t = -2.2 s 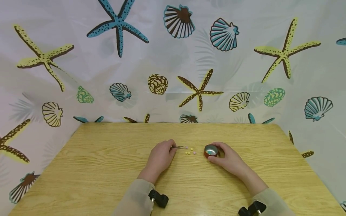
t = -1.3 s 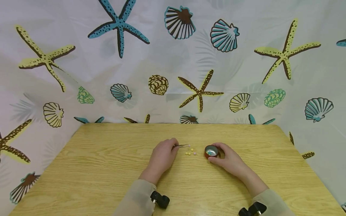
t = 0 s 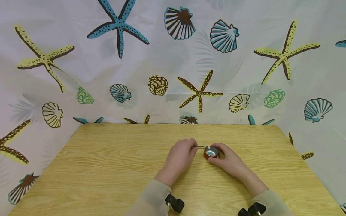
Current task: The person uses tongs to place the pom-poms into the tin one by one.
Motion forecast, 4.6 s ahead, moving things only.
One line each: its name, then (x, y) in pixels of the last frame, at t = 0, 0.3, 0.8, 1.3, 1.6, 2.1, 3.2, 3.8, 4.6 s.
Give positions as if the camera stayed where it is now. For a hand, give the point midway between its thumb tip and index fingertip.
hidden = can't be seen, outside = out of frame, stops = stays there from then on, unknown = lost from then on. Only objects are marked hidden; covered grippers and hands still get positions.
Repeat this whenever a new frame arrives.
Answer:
metal tweezers: (200, 147) (201, 149) (201, 150) (200, 149) (195, 147) (183, 147) (177, 152) (175, 150) (171, 150)
left hand: (186, 144) (187, 145) (187, 147) (186, 146) (181, 144) (170, 144) (166, 150) (164, 148) (160, 148)

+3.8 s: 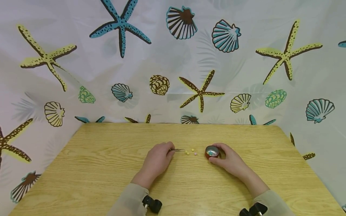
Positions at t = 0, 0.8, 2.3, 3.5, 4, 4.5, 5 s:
metal tweezers: (176, 150) (172, 149) (171, 151) (181, 145) (194, 144) (200, 146) (201, 147)
yellow pom-pom: (186, 152) (181, 151) (179, 152) (190, 144) (203, 143) (208, 147) hidden
left hand: (165, 147) (162, 148) (161, 149) (169, 143) (181, 142) (187, 144) (187, 145)

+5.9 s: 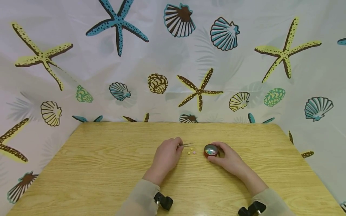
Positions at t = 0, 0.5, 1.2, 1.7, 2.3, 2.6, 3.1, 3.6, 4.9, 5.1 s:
metal tweezers: (185, 145) (183, 147) (183, 148) (183, 147) (189, 144) (197, 145) (201, 147) (201, 147) (182, 149) (181, 150)
yellow pom-pom: (191, 148) (191, 148) (191, 148) (191, 147) (198, 144) (206, 145) (210, 148) hidden hidden hidden
left hand: (173, 143) (172, 145) (171, 146) (171, 145) (177, 143) (183, 143) (187, 145) (186, 145) (170, 147) (169, 148)

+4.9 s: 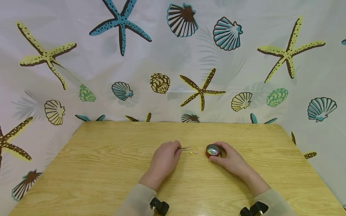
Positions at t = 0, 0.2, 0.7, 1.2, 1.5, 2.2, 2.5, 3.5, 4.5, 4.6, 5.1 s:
metal tweezers: (184, 149) (183, 150) (182, 151) (182, 152) (182, 152) (186, 145) (193, 143) (203, 144) (204, 145) (204, 145) (195, 143)
yellow pom-pom: (191, 153) (191, 153) (191, 153) (191, 153) (190, 152) (194, 145) (202, 142) (211, 144) hidden hidden hidden
left hand: (172, 146) (171, 147) (171, 149) (170, 150) (170, 149) (174, 143) (180, 141) (189, 141) (189, 143) (189, 143) (182, 141)

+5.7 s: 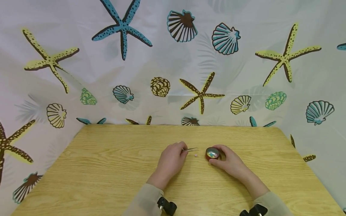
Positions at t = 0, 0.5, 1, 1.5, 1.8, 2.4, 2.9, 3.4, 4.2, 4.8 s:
metal tweezers: (190, 149) (189, 152) (187, 153) (187, 154) (186, 154) (187, 152) (192, 148) (202, 148) (204, 150) (193, 148)
pink pom-pom: (196, 155) (196, 155) (196, 155) (196, 155) (194, 155) (194, 153) (200, 148) (210, 148) hidden hidden
left hand: (177, 147) (176, 149) (175, 150) (175, 151) (174, 151) (175, 149) (180, 146) (188, 146) (190, 147) (180, 145)

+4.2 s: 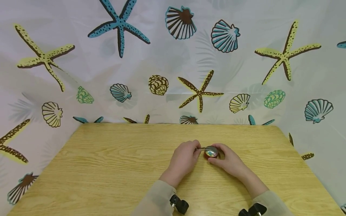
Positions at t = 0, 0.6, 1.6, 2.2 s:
metal tweezers: (203, 149) (192, 147) (183, 146) (183, 147)
left hand: (189, 146) (179, 145) (172, 144) (172, 145)

